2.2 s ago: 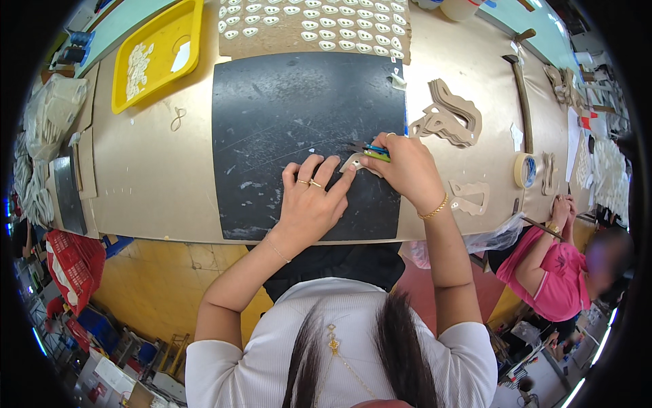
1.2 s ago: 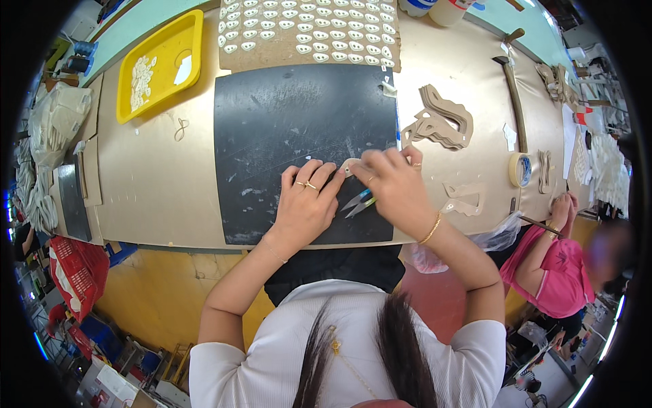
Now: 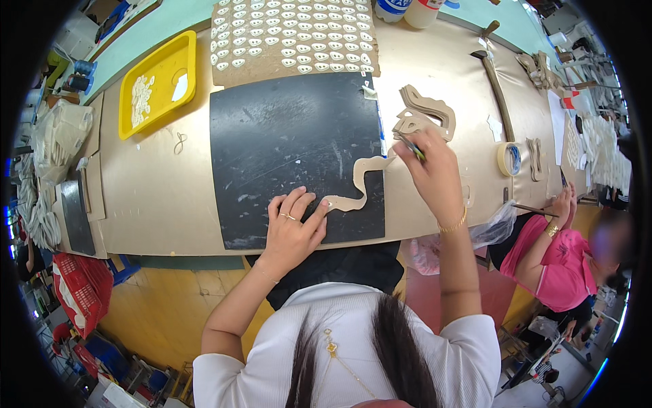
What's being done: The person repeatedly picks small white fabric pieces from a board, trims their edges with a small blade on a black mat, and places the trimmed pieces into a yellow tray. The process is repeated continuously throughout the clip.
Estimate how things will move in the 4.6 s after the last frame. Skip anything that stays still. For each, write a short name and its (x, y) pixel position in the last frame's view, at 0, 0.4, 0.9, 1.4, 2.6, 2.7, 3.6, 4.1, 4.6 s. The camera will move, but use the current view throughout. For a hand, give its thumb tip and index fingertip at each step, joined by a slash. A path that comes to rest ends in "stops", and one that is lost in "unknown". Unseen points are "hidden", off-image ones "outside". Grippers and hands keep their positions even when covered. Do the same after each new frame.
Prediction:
green and blue thread snips: (413, 148) (353, 189) (451, 195) (488, 202) (487, 196) (497, 195) (244, 55) (254, 51) (263, 47)
beige U-shaped fabric strip: (361, 173) (363, 173) (439, 189) (459, 192) stops
small white eyelet patch: (331, 204) (335, 204) (390, 194) (434, 202) (434, 202) (434, 202) hidden hidden hidden
small white eyelet patch: (238, 63) (238, 63) (238, 63) (238, 63) (238, 63) (238, 63) (238, 63) (245, 61) (252, 59)
left hand: (321, 220)/(326, 203) (321, 222)/(329, 206) (318, 225)/(327, 199) (319, 224)/(326, 201) (319, 224)/(329, 200) (318, 224)/(327, 199) (261, 95)/(249, 82) stops
right hand: (395, 149)/(403, 145) (348, 194)/(357, 169) (438, 188)/(440, 185) (475, 193)/(474, 194) (478, 193)/(475, 193) (489, 190)/(491, 187) (251, 51)/(246, 50) (245, 57)/(245, 56) (268, 55)/(268, 44)

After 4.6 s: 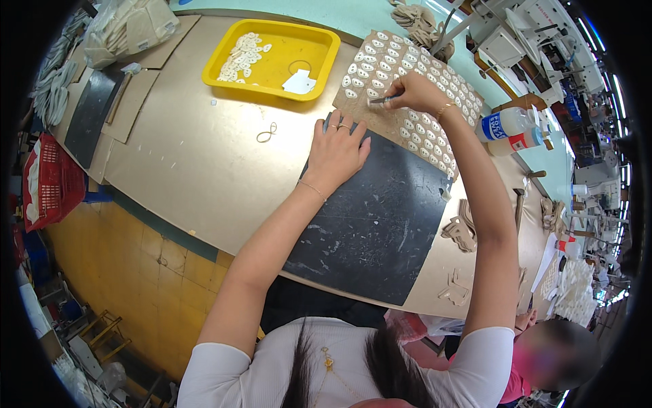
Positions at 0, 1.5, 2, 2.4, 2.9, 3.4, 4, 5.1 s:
green and blue thread snips: (385, 99) (471, 228) (460, 235) (465, 239) (407, 231) (402, 230) (405, 232) (398, 224)
beige U-shaped fabric strip: (471, 224) (471, 224) (471, 224) (472, 229) (396, 237) (393, 237) stops
small white eyelet patch: (373, 103) (395, 237) stops
left hand: (366, 141)/(360, 124) (375, 251)/(386, 239) (365, 246)/(381, 235) (364, 245)/(382, 236) (363, 255)/(374, 247) (364, 257)/(379, 244) (371, 254)/(387, 240) (368, 254)/(387, 239)
right hand: (387, 110)/(389, 99) (462, 223)/(464, 233) (455, 233)/(462, 224) (459, 233)/(460, 228) (395, 235)/(398, 231) (392, 233)/(396, 230) (397, 237)/(400, 229) (401, 232)/(402, 228)

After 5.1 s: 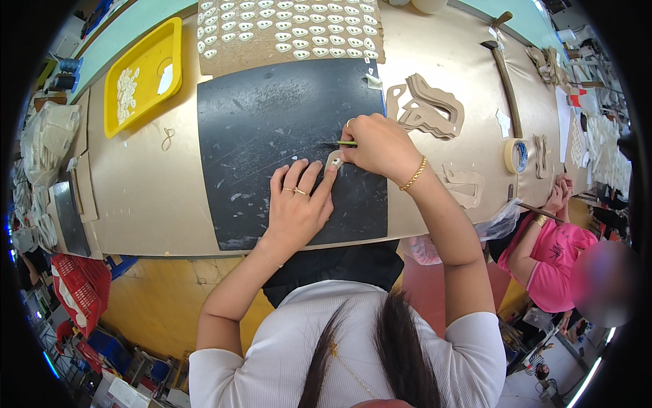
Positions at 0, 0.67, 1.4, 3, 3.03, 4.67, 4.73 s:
green and blue thread snips: (342, 144) (348, 136) (343, 139) (405, 160) (408, 163) (476, 201) (477, 202)
beige U-shaped fabric strip: (345, 157) (343, 156) (340, 158) (394, 169) (396, 172) (484, 201) (489, 204)
small white eyelet patch: (336, 162) (337, 160) (334, 162) (353, 176) (357, 180) (447, 209) (451, 211)
left hand: (324, 193)/(332, 168) (327, 189)/(330, 160) (323, 191)/(331, 165) (348, 205)/(354, 179) (351, 210)/(359, 185) (351, 223)/(368, 200) (351, 223)/(368, 201)
right hand: (350, 150)/(351, 146) (341, 152)/(348, 136) (335, 155)/(348, 135) (389, 152)/(396, 151) (391, 156)/(398, 154) (469, 196)/(472, 193) (467, 197)/(470, 193)

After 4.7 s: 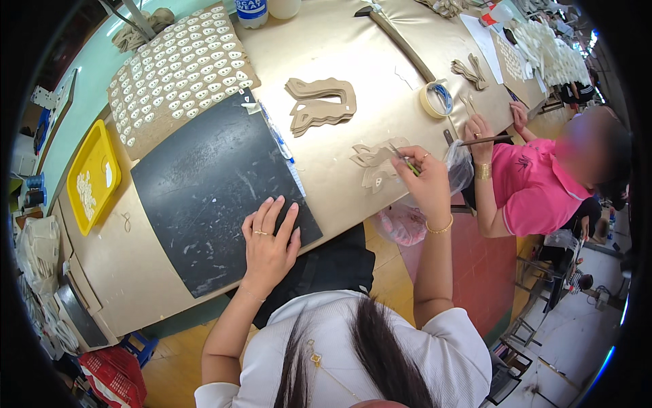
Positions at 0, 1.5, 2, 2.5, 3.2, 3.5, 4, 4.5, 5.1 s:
green and blue thread snips: (406, 160) (172, 105) (154, 100) (164, 99) (160, 104) (162, 106) (258, 159) (268, 171) (335, 100)
beige U-shaped fabric strip: (349, 96) (349, 96) (349, 96) (349, 96) (349, 96) (349, 96) (349, 96) (349, 96) (341, 83)
small white eyelet patch: (150, 117) (150, 117) (150, 117) (154, 114) (154, 114) (158, 114) (248, 173) (263, 186) (265, 187)
left hand: (293, 232)/(295, 207) (177, 149)/(160, 141) (180, 146)/(164, 138) (182, 144)/(166, 136) (181, 144)/(165, 136) (181, 145)/(165, 136) (176, 146)/(154, 135) (267, 213)/(265, 194) (264, 208)/(262, 192)
right hand: (392, 161)/(397, 156) (187, 99)/(174, 96) (159, 97)/(160, 98) (167, 101)/(169, 98) (162, 98)/(166, 97) (163, 100)/(165, 97) (259, 161)/(265, 154) (276, 185)/(280, 175) (322, 105)/(329, 96)

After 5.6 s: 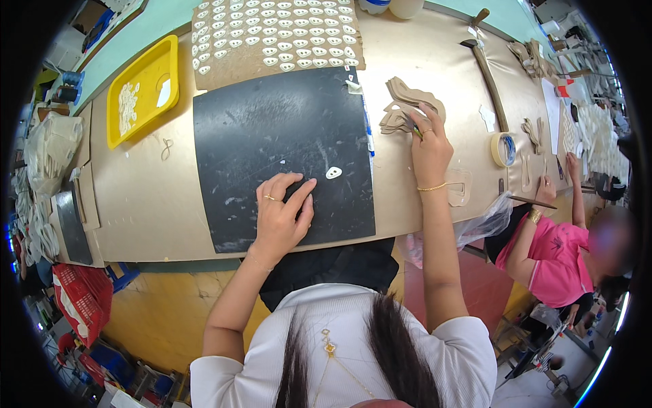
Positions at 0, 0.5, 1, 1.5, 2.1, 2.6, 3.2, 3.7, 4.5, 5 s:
green and blue thread snips: (414, 129) (380, 155) (364, 163) (360, 165) (356, 165) (353, 167) (350, 198) (333, 191) (360, 172) (353, 166)
beige U-shaped fabric strip: (438, 108) (366, 167) (355, 177) (354, 177) (354, 175) (352, 174) (359, 172) (366, 175) (350, 170) (348, 170)
left hand: (307, 199)/(313, 183) (309, 200)/(314, 185) (312, 204)/(324, 182) (313, 207)/(328, 180) (313, 201)/(332, 180) (315, 204)/(333, 181) (321, 207)/(332, 178) (315, 214)/(325, 191) (326, 201)/(332, 172) (324, 204)/(330, 176)
right hand: (413, 126)/(412, 116) (361, 158)/(363, 156) (349, 169)/(355, 169) (346, 168)/(352, 167) (345, 171)/(353, 168) (346, 171)/(355, 164) (351, 193)/(340, 175) (346, 193)/(334, 174) (343, 171)/(352, 165) (337, 169)/(353, 165)

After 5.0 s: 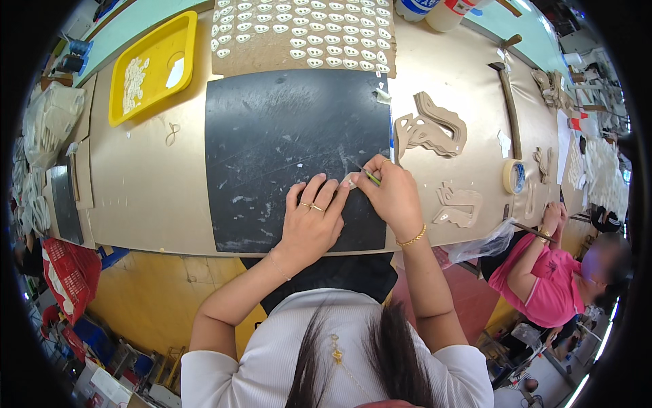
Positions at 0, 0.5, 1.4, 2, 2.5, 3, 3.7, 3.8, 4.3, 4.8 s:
green and blue thread snips: (370, 175) (436, 184) (396, 165) (373, 143) (413, 187) (465, 212) (505, 214) (493, 206) (294, 27) hidden
beige U-shaped fabric strip: (364, 180) (395, 185) (361, 145) (358, 154) (382, 190) (441, 204) (457, 206) stops
small white eyelet patch: (351, 182) (349, 177) (335, 184) (344, 188) (354, 198) (413, 218) (440, 217) (440, 217) hidden hidden
left hand: (335, 211)/(346, 184) (340, 201)/(353, 177) (333, 209)/(344, 189) (339, 214)/(349, 195) (345, 224)/(358, 209) (343, 224)/(363, 212) (341, 223)/(362, 210) (341, 220)/(363, 204) (251, 82)/(238, 68) (259, 82)/(245, 70)
right hand: (353, 176)/(369, 175) (421, 178)/(417, 181) (386, 161)/(388, 159) (379, 149)/(373, 132) (397, 185)/(401, 189) (452, 203)/(454, 192) (490, 209)/(498, 206) (485, 196)/(496, 193) (314, 25)/(302, 23) (273, 18)/(279, 22)

